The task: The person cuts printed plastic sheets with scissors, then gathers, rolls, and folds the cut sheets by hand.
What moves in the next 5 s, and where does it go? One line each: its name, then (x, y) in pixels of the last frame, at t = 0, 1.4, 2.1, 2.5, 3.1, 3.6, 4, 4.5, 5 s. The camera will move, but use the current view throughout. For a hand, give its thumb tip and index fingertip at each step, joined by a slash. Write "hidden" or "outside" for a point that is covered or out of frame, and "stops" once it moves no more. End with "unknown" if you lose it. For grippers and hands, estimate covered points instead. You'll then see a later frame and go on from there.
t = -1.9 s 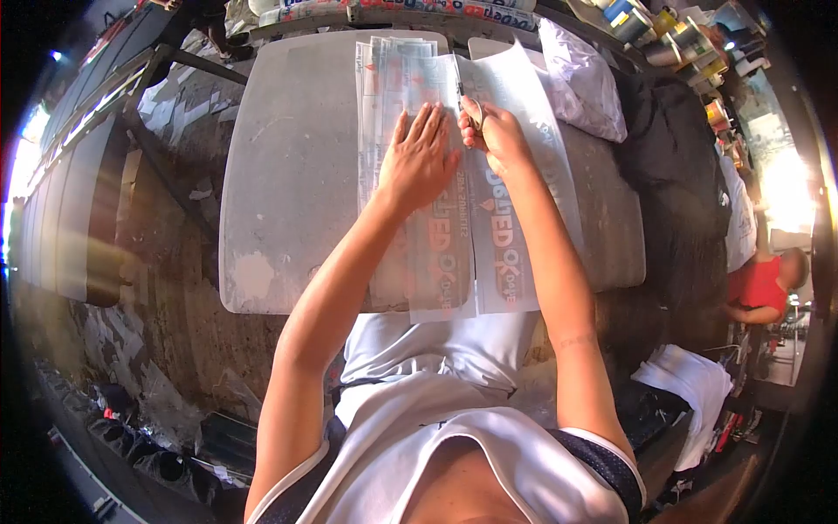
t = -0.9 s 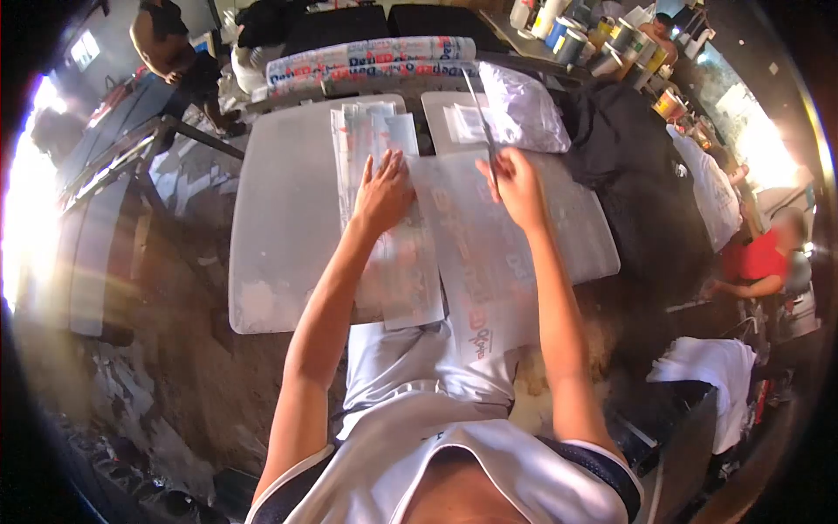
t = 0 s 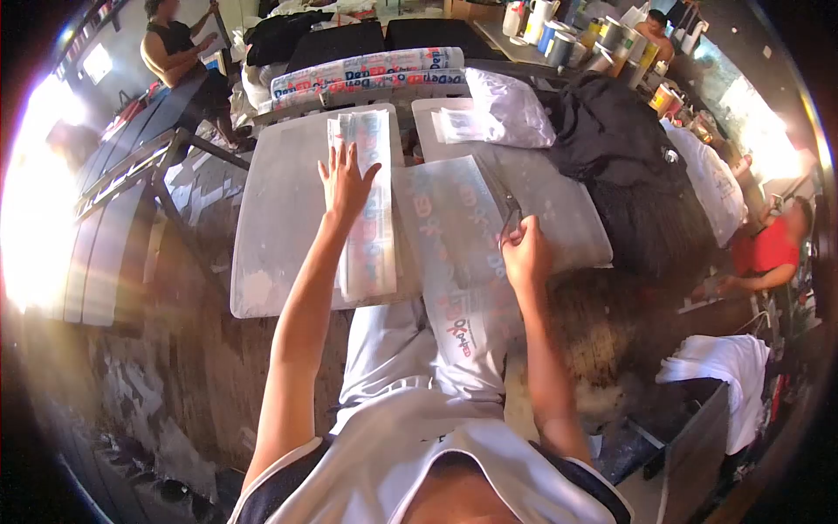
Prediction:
metal scissors: (507, 204) (483, 188) (476, 203) (504, 215) (459, 333) (457, 362) (451, 350) (443, 329) (440, 324)
printed translucent plastic sheet: (458, 249) (416, 202) (420, 207) (419, 209) (421, 216) (425, 217) (429, 218) (422, 224) (421, 224)
left hand: (380, 169)/(355, 146) (359, 131)/(352, 130) (397, 195)/(384, 168) (396, 194)/(392, 168) (398, 198)/(399, 177) (418, 250)/(406, 203) (419, 253)/(410, 205) (419, 262)/(417, 222) (419, 266)/(436, 234)
right hand: (504, 238)/(521, 229) (470, 222)/(481, 220) (465, 242)/(476, 238) (480, 258)/(499, 255) (459, 378)/(472, 368) (459, 402)/(471, 397) (452, 386)/(461, 385) (439, 363)/(449, 365) (436, 357)/(444, 359)

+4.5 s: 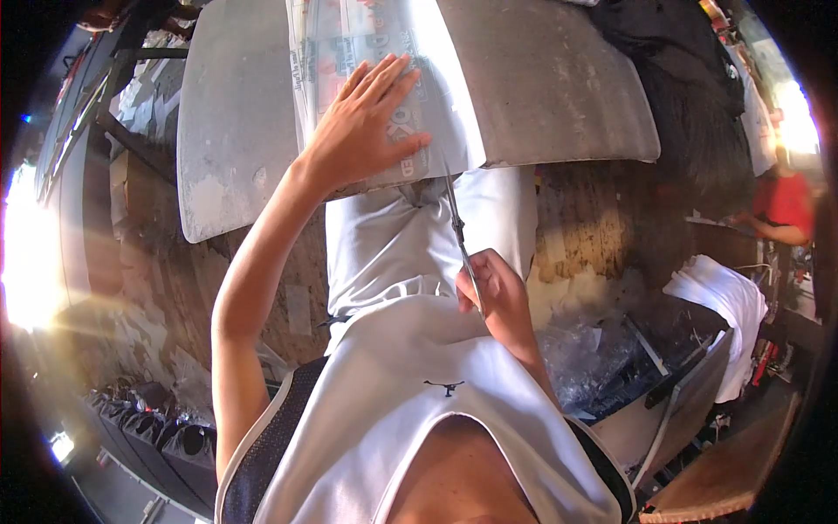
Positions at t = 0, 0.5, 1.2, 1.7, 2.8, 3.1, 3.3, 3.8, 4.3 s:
metal scissors: (458, 227) (453, 219) (450, 213) (451, 215) (446, 196) (445, 193) (445, 192) (440, 185) (444, 168)
printed translucent plastic sheet: (422, 79) (419, 78) (431, 89) (434, 89) stops
left hand: (421, 132)/(416, 75) (422, 137)/(447, 92) (426, 136)/(447, 96) (419, 135)/(447, 96) (417, 137)/(450, 94) (417, 138)/(449, 95) (416, 141)/(441, 78) (424, 142)/(411, 69) (414, 144)/(415, 63)
right hand: (454, 277)/(466, 277) (450, 268)/(460, 268) (453, 261)/(457, 266) (457, 265)/(458, 268) (451, 241)/(454, 251) (451, 235)/(453, 248) (449, 235)/(451, 246) (443, 224)/(445, 235) (445, 207)/(449, 218)

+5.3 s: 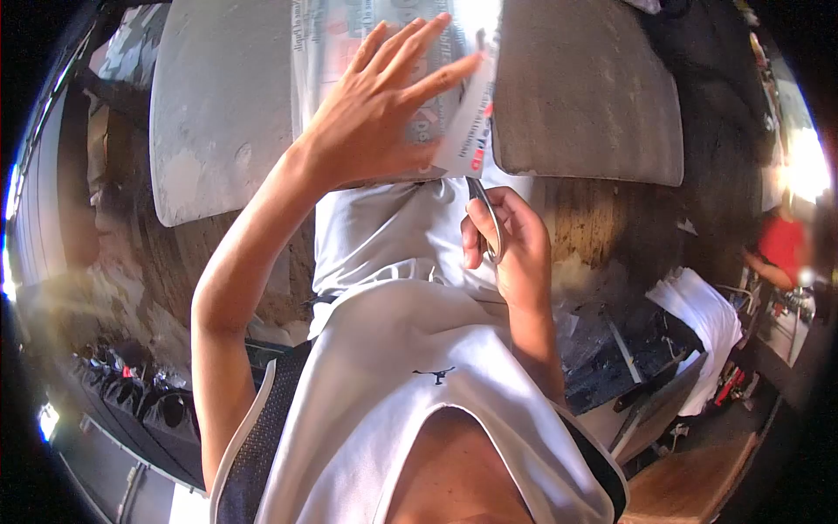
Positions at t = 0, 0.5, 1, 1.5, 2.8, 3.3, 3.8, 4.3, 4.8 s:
metal scissors: (475, 186) (465, 151) (466, 143) (467, 133) (468, 111) (466, 89) (461, 64) (460, 44) (455, 3)
printed translucent plastic sheet: (456, 72) (451, 60) (455, 53) (468, 49) (497, 41) (497, 26) (496, 12) outside outside
left hand: (443, 135)/(479, 62) (434, 126)/(494, 93) (434, 129)/(491, 94) (432, 131)/(489, 83) (437, 136)/(439, 31) unknown
right hand: (473, 203)/(472, 212) (473, 199)/(473, 210) (474, 192)/(474, 203) (474, 186)/(473, 195) (476, 155)/(477, 176) (475, 128)/(474, 155) (476, 102)/(471, 128) (475, 75)/(472, 105) (466, 22)/(468, 52)

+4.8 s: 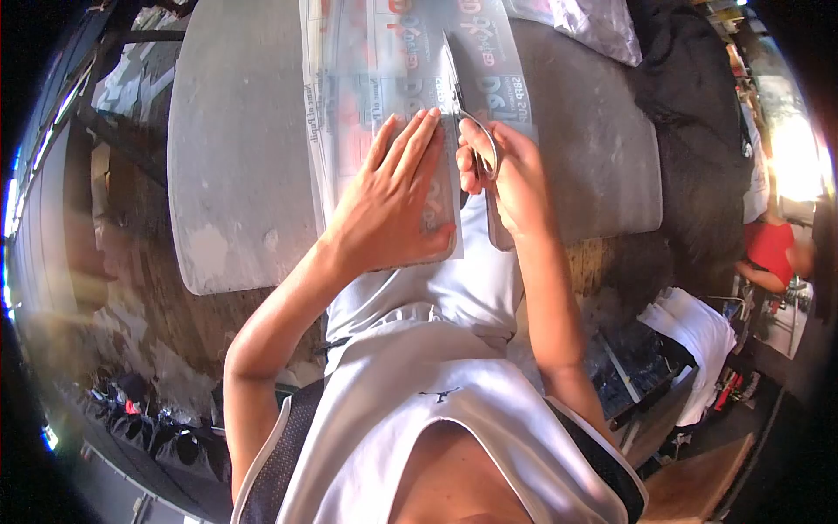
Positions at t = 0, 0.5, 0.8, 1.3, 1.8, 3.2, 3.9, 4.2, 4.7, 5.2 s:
metal scissors: (458, 100) (454, 67) (451, 55) (451, 39) (447, 29) (442, 9) (440, 2) outside outside (611, 121)
printed translucent plastic sheet: (490, 73) (489, 45) (485, 36) (478, 10) outside outside outside outside outside (471, 34)
right hand: (468, 122)/(469, 147) (460, 78)/(458, 102) (458, 68)/(456, 91) (454, 48)/(455, 70) (449, 36)/(451, 56) (444, 13)/(446, 37) (443, 6)/(447, 31) (442, 0)/(445, 25) outside (598, 133)/(613, 144)

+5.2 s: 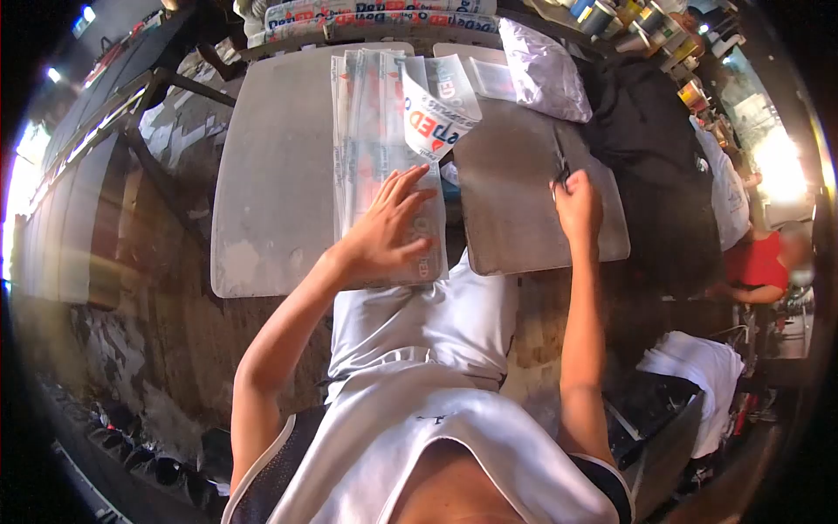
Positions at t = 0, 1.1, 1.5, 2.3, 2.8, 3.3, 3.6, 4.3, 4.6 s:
metal scissors: (563, 168) (560, 192) stops
printed translucent plastic sheet: (439, 107) (406, 182) (397, 168) (386, 174) hidden hidden hidden hidden hidden
stack of printed plastic strips: (382, 164) (382, 164) (382, 164) (375, 172) (387, 178) (389, 187) (402, 247) (432, 312) (445, 335)
left hand: (429, 240)/(429, 188) (455, 172)/(427, 147) (365, 134)/(330, 139) (367, 130)/(347, 135) (374, 133)/(357, 124) (353, 127)/(355, 124) (369, 188)/(369, 189) (389, 296)/(395, 279) (390, 309)/(390, 288)
right hand: (553, 180)/(568, 186) (425, 121)/(440, 120) (422, 118)/(432, 108) (425, 107)/(434, 98) (417, 99)/(428, 92) (398, 116)/(395, 131) (401, 205)/(396, 193) (500, 407)/(483, 361) (520, 424)/(506, 387)

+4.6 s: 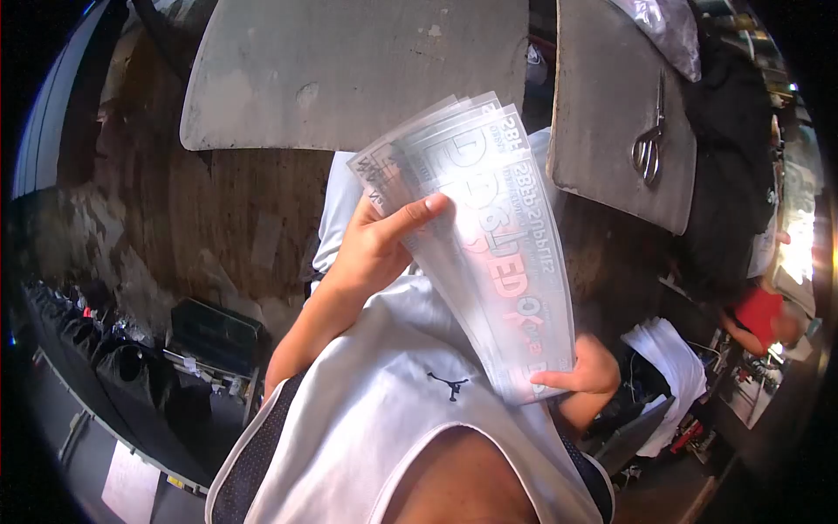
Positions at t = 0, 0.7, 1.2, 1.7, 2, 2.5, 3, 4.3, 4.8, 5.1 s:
stack of printed plastic strips: (484, 249) (420, 188) (767, 335) (702, 168) hidden hidden hidden hidden hidden hidden
left hand: (434, 201)/(437, 168) (288, 105)/(276, 74) (530, 74)/outside (552, 64)/(529, 48) (570, 99)/(557, 86) (616, 22)/(566, 0) unknown
right hand: (537, 384)/(531, 332) (552, 351)/(556, 310) (643, 121)/(615, 72) (663, 106)/(629, 101) (712, 68)/outside unknown

